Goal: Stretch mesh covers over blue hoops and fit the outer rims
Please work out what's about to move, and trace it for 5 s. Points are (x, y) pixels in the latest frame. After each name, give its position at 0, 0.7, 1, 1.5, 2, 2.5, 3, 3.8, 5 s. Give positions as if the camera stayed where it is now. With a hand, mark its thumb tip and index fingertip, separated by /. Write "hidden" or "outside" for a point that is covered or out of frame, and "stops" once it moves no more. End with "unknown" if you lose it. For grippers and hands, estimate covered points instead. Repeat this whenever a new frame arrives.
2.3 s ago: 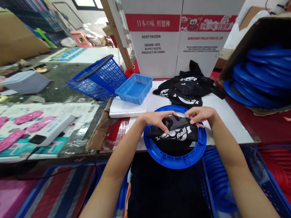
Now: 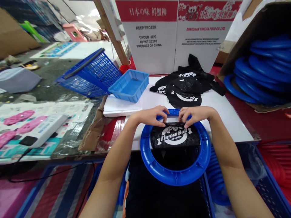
blue plastic hoop: (176, 147) (176, 146) (176, 145) (176, 145) (175, 145) (176, 145) (176, 145) (175, 145) (170, 128)
black Throw Ball mesh cover: (174, 136) (175, 134) (174, 133) (173, 133) (173, 133) (174, 133) (173, 133) (173, 132) (170, 120)
left hand: (165, 125)/(163, 125) (164, 116)/(168, 117) (164, 115)/(166, 117) (167, 115)/(167, 115) (168, 113)/(168, 115) (167, 112)/(167, 114) (166, 112)/(167, 114) (166, 113)/(166, 113) (170, 136)/(172, 136)
right hand: (184, 129)/(187, 127) (173, 121)/(173, 119) (176, 116)/(175, 119) (175, 113)/(173, 113) (175, 112)/(172, 114) (175, 112)/(171, 114) (176, 112)/(171, 114) (178, 113)/(171, 114) (176, 102)/(172, 102)

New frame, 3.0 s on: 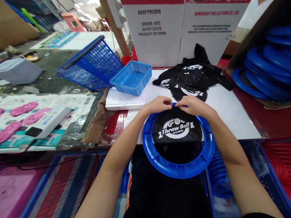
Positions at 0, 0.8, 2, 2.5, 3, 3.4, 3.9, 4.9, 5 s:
blue plastic hoop: (179, 140) (178, 140) (173, 123) (174, 122) (174, 122) (173, 121) (175, 123) stops
black Throw Ball mesh cover: (176, 128) (176, 128) (173, 115) (174, 115) (173, 115) (171, 117) (175, 119) stops
left hand: (169, 107)/(170, 108) (169, 108)/(169, 108) (173, 131)/(176, 132) (173, 128)/(176, 130) (172, 135)/(175, 134) (171, 135)/(173, 135) (172, 143)/(173, 146) (170, 143)/(173, 147) (170, 143)/(174, 145)
right hand: (179, 106)/(174, 109) (182, 107)/(174, 109) (180, 97)/(176, 96) (178, 132)/(173, 132) (179, 134)/(178, 136) (178, 137)/(174, 138) (179, 144)/(174, 147) stops

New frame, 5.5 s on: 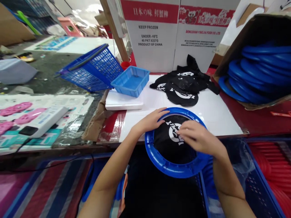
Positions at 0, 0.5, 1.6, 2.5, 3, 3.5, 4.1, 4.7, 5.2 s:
blue plastic hoop: (177, 142) (173, 136) (173, 138) (173, 137) (172, 137) (176, 119) (169, 139) (168, 143) (169, 145)
black Throw Ball mesh cover: (176, 137) (174, 128) (173, 126) (173, 126) (172, 127) (174, 114) (166, 135) (167, 139) (169, 141)
left hand: (163, 121)/(170, 112) (172, 114)/(174, 112) (171, 107)/(171, 108) (171, 108)/(173, 109) (170, 108)/(170, 109) (160, 105)/(152, 111) (173, 117)/(174, 115) (170, 116)/(167, 116) (170, 117)/(168, 118)
right hand: (182, 135)/(176, 136) (175, 112)/(175, 113) (179, 107)/(173, 109) (178, 107)/(173, 109) (181, 106)/(176, 105) (186, 108)/(189, 109) (175, 118)/(176, 119) (176, 120)/(177, 120) (177, 117)/(178, 118)

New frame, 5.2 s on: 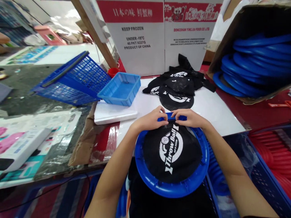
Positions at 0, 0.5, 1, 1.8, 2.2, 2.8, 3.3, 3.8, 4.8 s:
blue plastic hoop: (172, 155) (172, 155) (172, 156) (174, 136) (175, 140) (177, 143) (176, 142) stops
black Throw Ball mesh cover: (171, 150) (171, 149) (171, 149) (174, 132) (174, 136) (176, 137) (175, 137) stops
left hand: (168, 123)/(167, 124) (171, 118)/(171, 119) (170, 117)/(171, 120) (165, 118)/(166, 111) (165, 118)/(162, 117) (163, 110)/(162, 113) (164, 112)/(163, 114) (164, 111)/(163, 113) (169, 111)/(170, 112)
right hand: (176, 122)/(178, 123) (175, 118)/(176, 120) (176, 117)/(173, 119) (183, 110)/(176, 110) (173, 117)/(174, 116) (177, 111)/(178, 112) (178, 108)/(179, 111) (177, 108)/(178, 112) (173, 111)/(174, 112)

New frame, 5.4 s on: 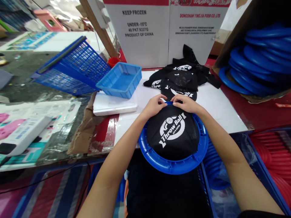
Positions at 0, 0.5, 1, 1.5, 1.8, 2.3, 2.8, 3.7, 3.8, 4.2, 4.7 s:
blue plastic hoop: (174, 137) (173, 138) (172, 138) (177, 128) (178, 128) (172, 133) stops
black Throw Ball mesh cover: (173, 131) (172, 132) (172, 132) (176, 123) (177, 124) (171, 128) (167, 126) stops
left hand: (166, 104)/(167, 100) (168, 106)/(172, 106) (169, 108)/(171, 109) (158, 106)/(152, 111) (164, 104)/(165, 104) (161, 105)/(158, 108) (163, 111)/(161, 109) (157, 105)/(156, 105) stops
right hand: (173, 104)/(174, 106) (173, 103)/(174, 106) (173, 104)/(174, 106) (184, 101)/(184, 101) (181, 114)/(180, 109) (180, 115)/(182, 115) (179, 115)/(180, 111) (180, 102)/(180, 104) stops

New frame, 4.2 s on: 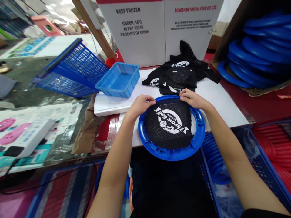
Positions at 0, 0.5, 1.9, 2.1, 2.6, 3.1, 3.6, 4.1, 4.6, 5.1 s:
left hand: (154, 103)/(156, 103) (155, 103)/(156, 103) (162, 105)/(162, 106) (163, 109)/(165, 105) (159, 104)/(159, 106) (159, 103)/(158, 102) (157, 104)/(158, 103) (163, 100)/(164, 102) stops
right hand: (180, 98)/(180, 102) (179, 99)/(179, 102) (175, 106)/(173, 103) (175, 110)/(170, 104) (176, 104)/(176, 104) (174, 99)/(175, 101) (174, 100)/(174, 102) (168, 101)/(168, 102) stops

